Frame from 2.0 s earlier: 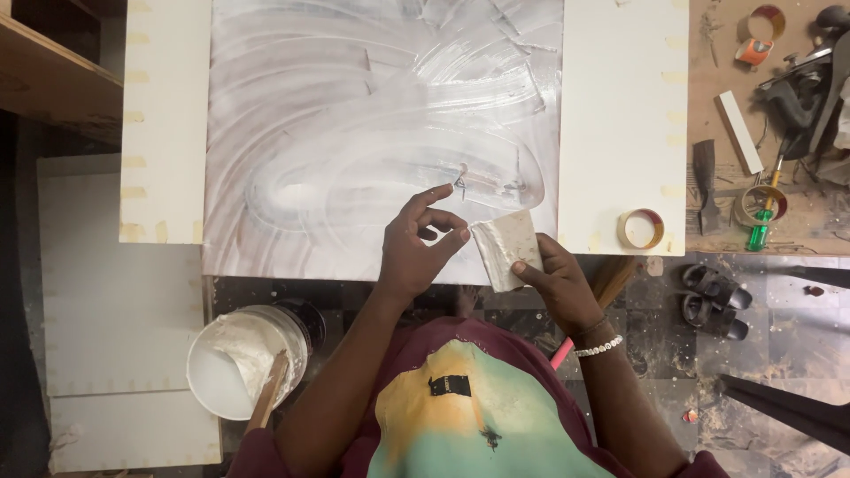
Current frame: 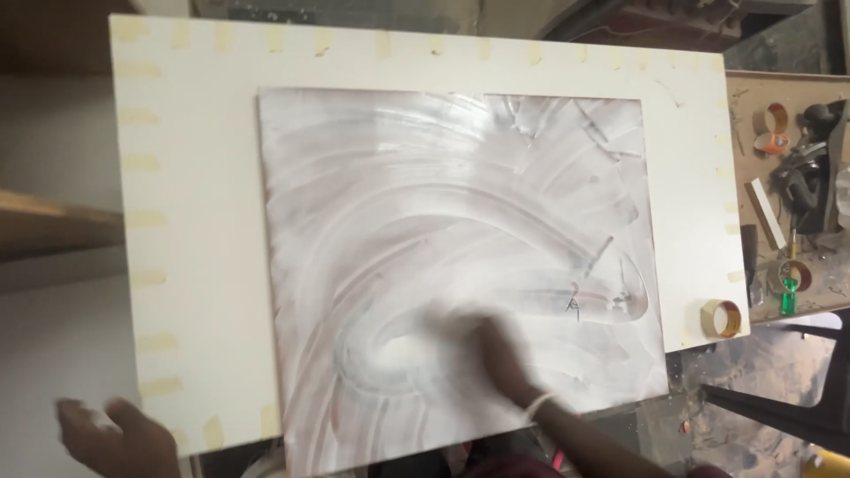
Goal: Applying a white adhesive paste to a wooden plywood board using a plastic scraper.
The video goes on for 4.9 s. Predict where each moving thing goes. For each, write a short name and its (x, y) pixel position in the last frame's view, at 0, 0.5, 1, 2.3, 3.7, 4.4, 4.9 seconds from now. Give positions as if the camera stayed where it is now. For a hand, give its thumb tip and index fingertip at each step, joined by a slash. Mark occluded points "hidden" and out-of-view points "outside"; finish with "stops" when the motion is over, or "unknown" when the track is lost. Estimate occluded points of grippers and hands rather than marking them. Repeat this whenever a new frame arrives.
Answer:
white plastic scraper: (458, 323) (591, 104) (624, 225) (239, 203) (522, 244) (632, 287) (315, 337)
right hand: (484, 337)/(480, 322) (566, 103)/(575, 107) (586, 219)/(607, 208) (268, 217)/(263, 204) (489, 245)/(500, 226) (603, 286)/(608, 283) (333, 332)/(328, 319)

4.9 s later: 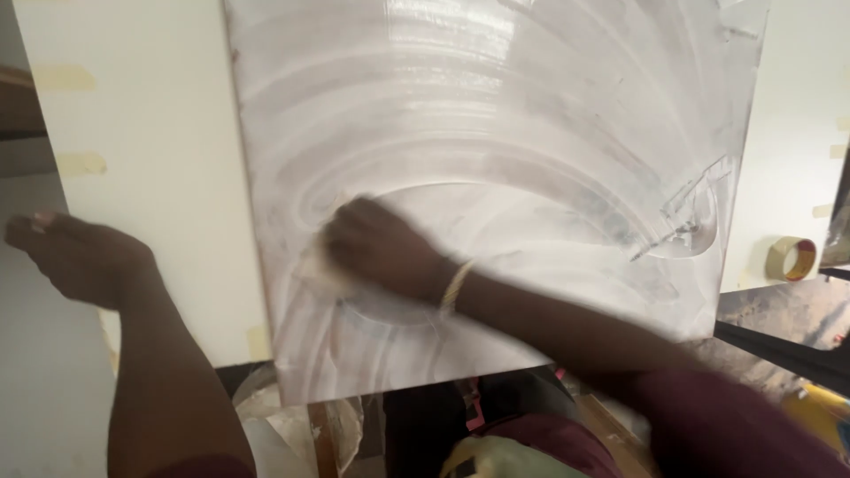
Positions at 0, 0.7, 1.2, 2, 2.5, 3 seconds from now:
white plastic scraper: (325, 259) (531, 162) (500, 187) (347, 268) (324, 260) (629, 121)
left hand: (44, 219)/(28, 219) (90, 305)/(39, 308) (106, 319)/(50, 326) (107, 328)/(51, 335) (108, 332)/(72, 339) (116, 320)/(93, 321)
right hand: (350, 254)/(343, 236) (519, 168)/(530, 181) (516, 215)/(503, 205) (372, 286)/(358, 272) (371, 279)/(357, 267) (606, 159)/(605, 165)

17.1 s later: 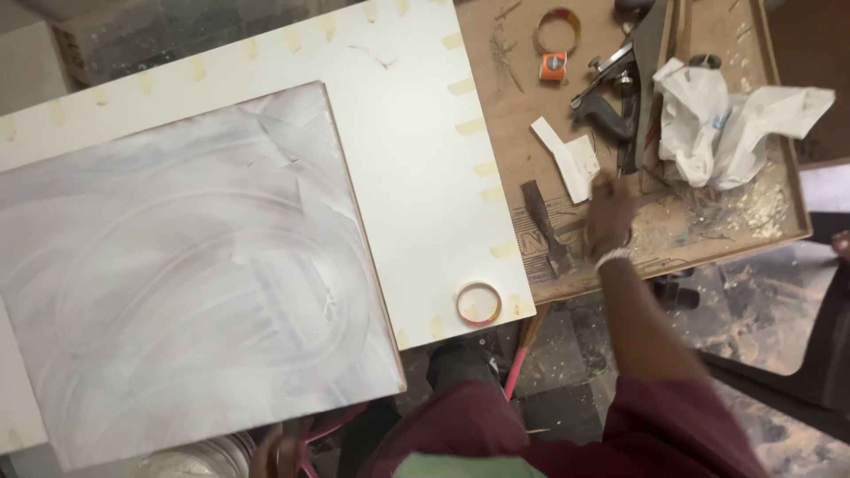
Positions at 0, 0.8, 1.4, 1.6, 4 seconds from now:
left hand: (291, 459)/(285, 441) outside outside outside (229, 466)/(234, 429)
right hand: (598, 181)/(592, 182) outside outside outside (393, 441)/(391, 454)

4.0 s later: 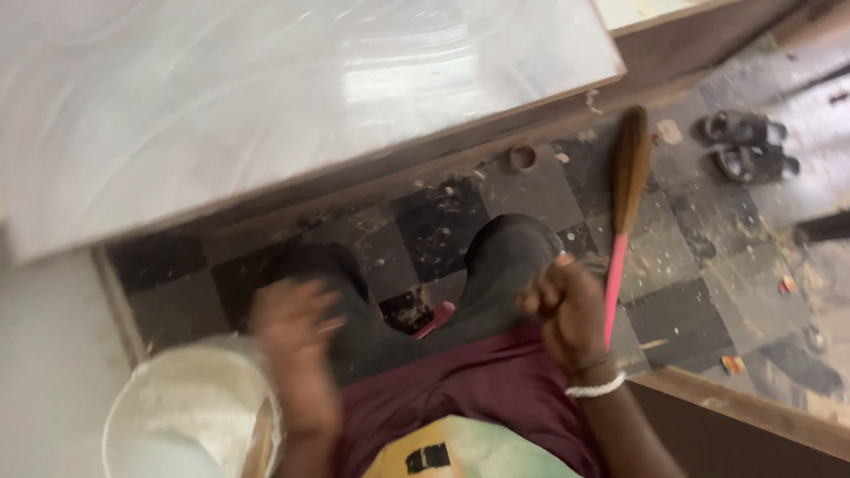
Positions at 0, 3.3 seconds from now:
paste-coated plywood board: (292, 66) (350, 41)
right hand: (567, 261)/(562, 290) (721, 75)/(679, 53)

